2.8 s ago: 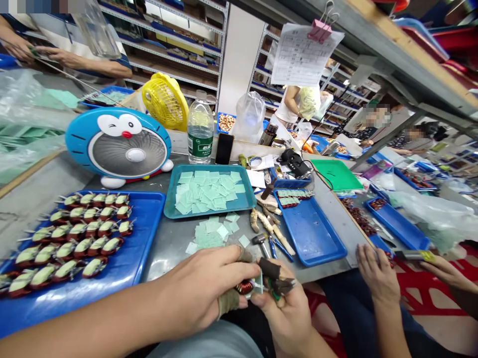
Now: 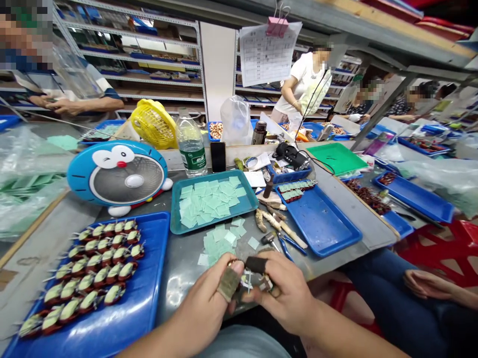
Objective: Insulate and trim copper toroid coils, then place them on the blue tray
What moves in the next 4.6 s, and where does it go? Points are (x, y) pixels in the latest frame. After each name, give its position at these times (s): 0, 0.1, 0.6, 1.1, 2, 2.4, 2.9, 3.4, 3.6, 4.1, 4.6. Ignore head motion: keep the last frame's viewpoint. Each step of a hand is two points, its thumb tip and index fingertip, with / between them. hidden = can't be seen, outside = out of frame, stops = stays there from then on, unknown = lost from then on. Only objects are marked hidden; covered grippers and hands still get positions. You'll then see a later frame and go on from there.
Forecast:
copper toroid coil with green insulating plate: (243, 275) (240, 272) (240, 269) (254, 268) (245, 272) (243, 275) (240, 262) (231, 286) (231, 292) (208, 262) (212, 259)
steel pliers with tape-wrapped handles: (269, 284) (265, 282) (263, 275) (285, 270) (268, 280) (264, 280) (266, 266) (255, 286) (253, 297) (266, 300) (264, 282)
left hand: (243, 267)/(240, 291) (237, 265)/(239, 288) (235, 267)/(242, 271) (243, 268)/(255, 270) (245, 261)/(245, 282) (242, 262)/(242, 281) (234, 250)/(241, 274) (229, 271)/(229, 294) (228, 278)/(230, 301) (204, 254)/(217, 263) (209, 253)/(222, 259)
right hand: (244, 297)/(245, 277) (247, 288)/(247, 266) (247, 293)/(245, 264) (260, 286)/(261, 258) (245, 291)/(248, 270) (243, 288)/(244, 266) (243, 279)/(245, 254) (230, 301)/(233, 277) (229, 306)/(231, 283) (256, 294)/(255, 282) (258, 299)/(256, 272)

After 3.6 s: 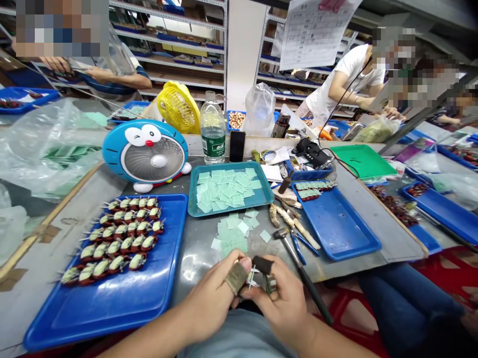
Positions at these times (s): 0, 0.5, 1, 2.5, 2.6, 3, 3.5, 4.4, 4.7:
copper toroid coil with green insulating plate: (248, 275) (227, 244) (231, 242) (252, 246) (252, 245) (255, 245) (248, 237) (238, 235) (238, 243)
steel pliers with tape-wrapped handles: (270, 284) (279, 289) (277, 272) (268, 264) (268, 263) (276, 265) (261, 251) (252, 252) (254, 257)
left hand: (247, 262)/(246, 284) (224, 236)/(234, 247) (230, 236)/(240, 244) (258, 248)/(255, 259) (259, 248)/(255, 258) (260, 243)/(259, 258) (255, 235)/(253, 241) (242, 233)/(241, 239) (242, 233)/(241, 243)
right hand: (245, 288)/(249, 267) (270, 282)/(267, 270) (271, 287)/(268, 262) (257, 283)/(253, 264) (257, 283)/(254, 265) (268, 296)/(262, 279) (254, 274)/(249, 249) (246, 273)/(243, 261) (247, 276)/(242, 263)

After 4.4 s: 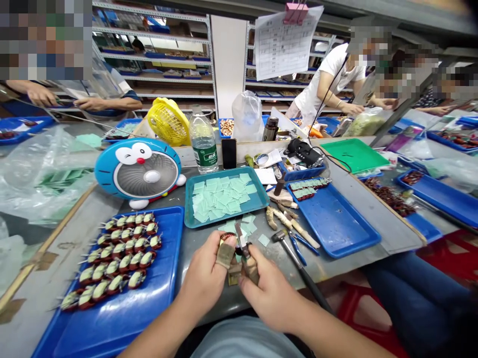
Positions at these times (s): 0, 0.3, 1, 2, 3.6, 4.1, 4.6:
copper toroid coil with green insulating plate: (231, 244) (232, 251) (232, 242) (235, 261) (240, 258) (239, 255) (238, 252)
steel pliers with tape-wrapped handles: (246, 259) (249, 264) (247, 251) (262, 273) (261, 271) (252, 273) (254, 266)
left hand: (234, 241)/(235, 247) (235, 241)/(236, 251) (235, 236)/(236, 238) (243, 274)/(236, 246) (247, 262)/(247, 259) unknown
right hand: (242, 281)/(238, 269) (243, 284)/(237, 271) (244, 258)/(244, 251) (268, 281)/(262, 276) (252, 288)/(250, 279) (252, 297)/(251, 281) (251, 285)/(251, 277)

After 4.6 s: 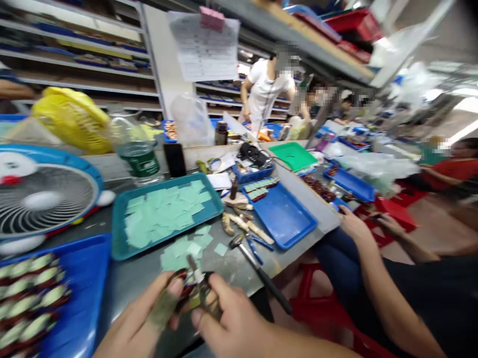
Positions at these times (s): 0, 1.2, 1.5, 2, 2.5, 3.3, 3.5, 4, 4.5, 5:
copper toroid coil with green insulating plate: (181, 283) (168, 303) (168, 295) (165, 290) (143, 273) (170, 307) (185, 303) (191, 299) stops
steel pliers with tape-wrapped handles: (203, 292) (186, 313) (184, 309) (191, 294) (215, 284) (221, 279) (224, 272) (204, 279) (184, 296) (211, 267)
left hand: (188, 287)/(189, 303) (171, 302)/(169, 333) (173, 293)/(171, 318) (169, 285)/(174, 299) (143, 263)/(162, 275) (176, 311)/(176, 301) (180, 311)/(186, 303) (194, 308)/(193, 284) (192, 309)/(196, 295) (199, 314)/(193, 283)
right hand: (199, 319)/(200, 308) (191, 336)/(189, 329) (192, 325)/(186, 316) (202, 299)/(200, 289) (210, 294)/(213, 288) (214, 288)/(216, 274) (221, 282)/(225, 278) (208, 296)/(209, 293) (202, 302)/(191, 302) (213, 287)/(208, 277)

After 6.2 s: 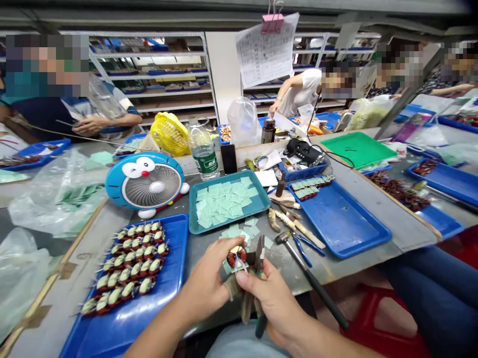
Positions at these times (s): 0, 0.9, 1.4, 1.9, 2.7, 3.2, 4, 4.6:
copper toroid coil with green insulating plate: (237, 259) (237, 261) (226, 261) (230, 246) (221, 244) (220, 247) (222, 250) (219, 251)
steel pliers with tape-wrapped handles: hidden hidden (282, 267) (265, 273) stops
blue-handled wire cutters: (304, 246) (304, 246) (304, 246) (301, 239) (250, 250) (239, 249) (247, 250) (238, 251)
left hand: (241, 275)/(243, 242) (247, 269)/(249, 249) (231, 260)/(226, 255) (225, 238)/(232, 234) (211, 244)/(217, 231) (216, 251)/(211, 236) (211, 253)/(216, 236) (213, 254)/(213, 237)
right hand: (239, 275)/(240, 259) (238, 279)/(242, 258) (265, 279)/(264, 265) (301, 247)/(301, 239) (255, 255)/(251, 252) (247, 255)/(245, 252) (244, 249)/(248, 259) (242, 256)/(242, 252)

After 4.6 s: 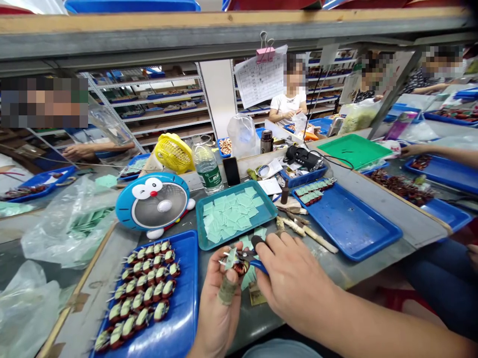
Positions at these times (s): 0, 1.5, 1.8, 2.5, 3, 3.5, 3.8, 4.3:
copper toroid coil with green insulating plate: (238, 264) (236, 264) (237, 261) (234, 261) (231, 263) (238, 253) (232, 254) (241, 258)
blue-handled wire cutters: (256, 263) (253, 263) (254, 257) (251, 259) (258, 262) (257, 262) (266, 257) (263, 261)
left hand: (233, 267)/(229, 249) (230, 272)/(229, 246) (227, 269)/(233, 244) (234, 268)/(221, 251) (224, 273)/(226, 247) (228, 263)/(230, 244) (225, 260)/(229, 238) (234, 265)/(238, 238)
right hand: (261, 267)/(260, 262) (245, 259)/(243, 254) (244, 260)/(242, 257) (261, 262)/(255, 259) (247, 258)/(252, 267) (243, 265)/(241, 255) (271, 259)/(264, 255) (267, 266)/(260, 260)

